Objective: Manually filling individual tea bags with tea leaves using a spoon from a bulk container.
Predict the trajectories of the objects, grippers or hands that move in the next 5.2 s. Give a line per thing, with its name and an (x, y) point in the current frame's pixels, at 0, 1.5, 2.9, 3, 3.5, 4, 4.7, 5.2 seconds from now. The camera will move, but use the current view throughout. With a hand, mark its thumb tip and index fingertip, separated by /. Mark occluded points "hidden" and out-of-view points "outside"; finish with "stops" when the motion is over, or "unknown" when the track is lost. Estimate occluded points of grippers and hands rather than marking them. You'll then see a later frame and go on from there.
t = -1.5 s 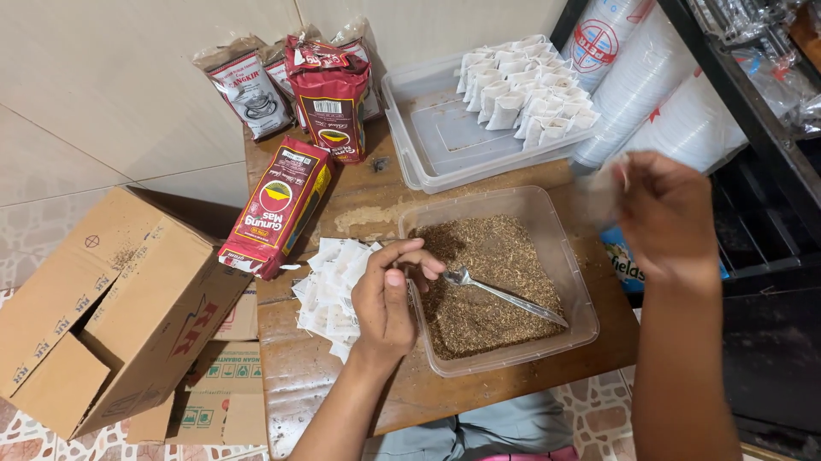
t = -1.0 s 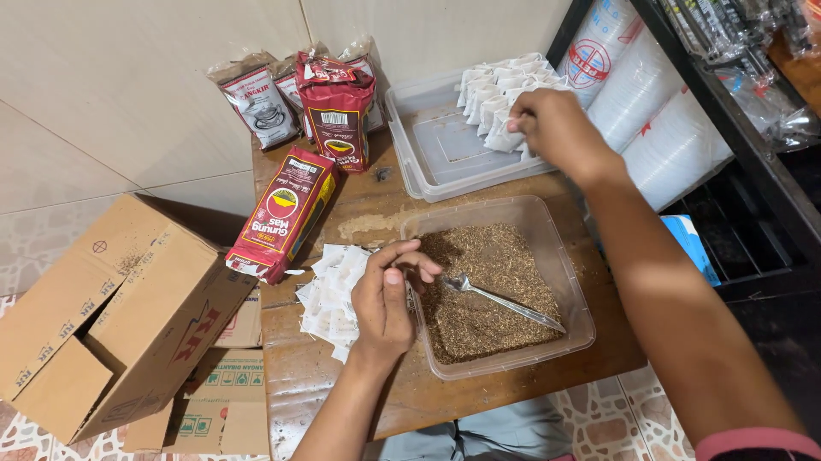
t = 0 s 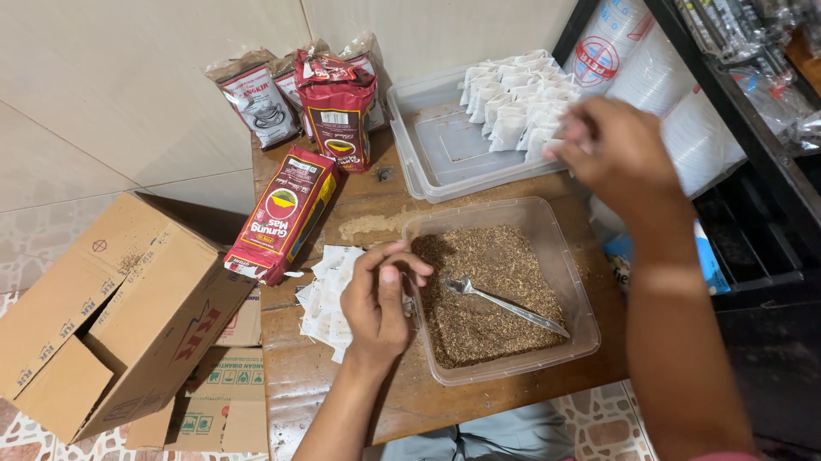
white drawstring tea bag: hidden (375, 266) (499, 310) (500, 310) (502, 322) (497, 338) (417, 311) (429, 240)
left hand: (391, 273)/(406, 246) (358, 269)/(356, 258) (512, 329)/(489, 284) (510, 328)/(491, 288) (505, 334)/(496, 305) (503, 341)/(497, 316) (425, 313)/(412, 280) (429, 257)/(428, 220)
right hand: (554, 146)/(560, 130) (516, 304)/(522, 295) (510, 332)/(519, 313) (510, 332)/(520, 310) (510, 341)/(510, 331) (514, 338)/(507, 332) (514, 321)/(522, 313) (515, 318)/(522, 314)

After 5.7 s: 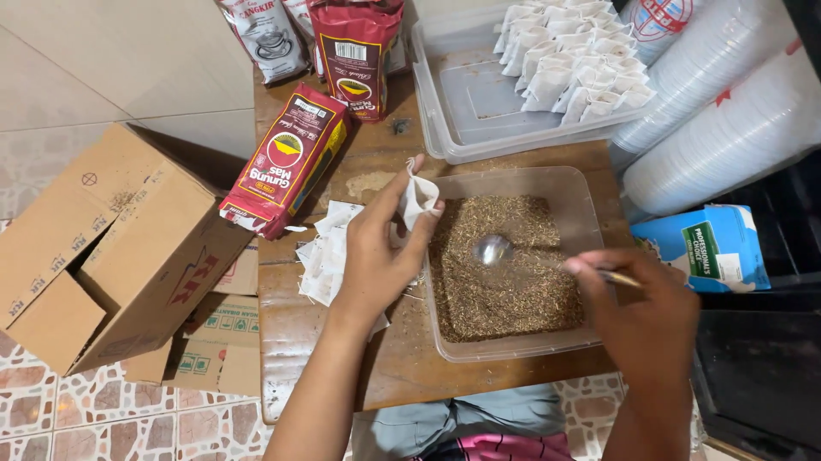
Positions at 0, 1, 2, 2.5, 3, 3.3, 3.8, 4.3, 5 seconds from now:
white drawstring tea bag: (418, 201) (462, 237) (474, 272) (475, 279) (477, 277) (476, 278) (468, 266) (462, 259) (458, 252)
metal spoon: (554, 260) (605, 277) (600, 282) (582, 286) (594, 288) (597, 289) (654, 276) (562, 248) (580, 281)
left hand: (434, 215)/(423, 166) (468, 245)/(469, 194) (507, 297)/(506, 222) (496, 303)/(496, 208) (499, 300)/(497, 208) (497, 301)/(497, 209) (493, 290)/(484, 203) (488, 279)/(473, 196) (487, 271)/(465, 190)
right hand: (570, 266)/(581, 258) (684, 262)/(658, 270) (690, 260)/(659, 272) (647, 256)/(616, 269) (664, 253)/(634, 267) (659, 241)/(629, 268) (757, 263)/(709, 266) (602, 265)/(588, 255) (663, 265)/(632, 264)

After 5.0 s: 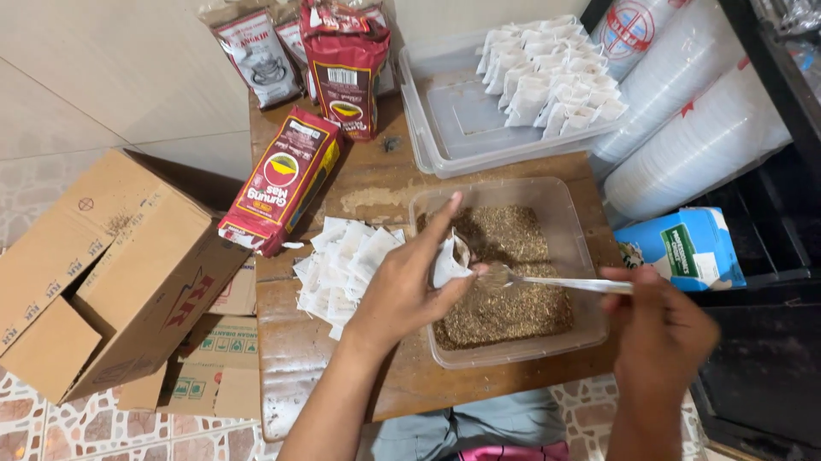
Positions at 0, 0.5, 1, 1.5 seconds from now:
white drawstring tea bag: (450, 261) (460, 267) (459, 273) (462, 277)
metal spoon: (564, 283) (589, 266) (561, 279) (561, 277)
left hand: (479, 278)/(455, 203) (480, 287)/(466, 208) (479, 296)/(468, 209) (484, 298)/(472, 211)
right hand: (643, 267)/(615, 267) (694, 257)/(649, 274) (646, 259)/(606, 277) (642, 244)/(603, 256)

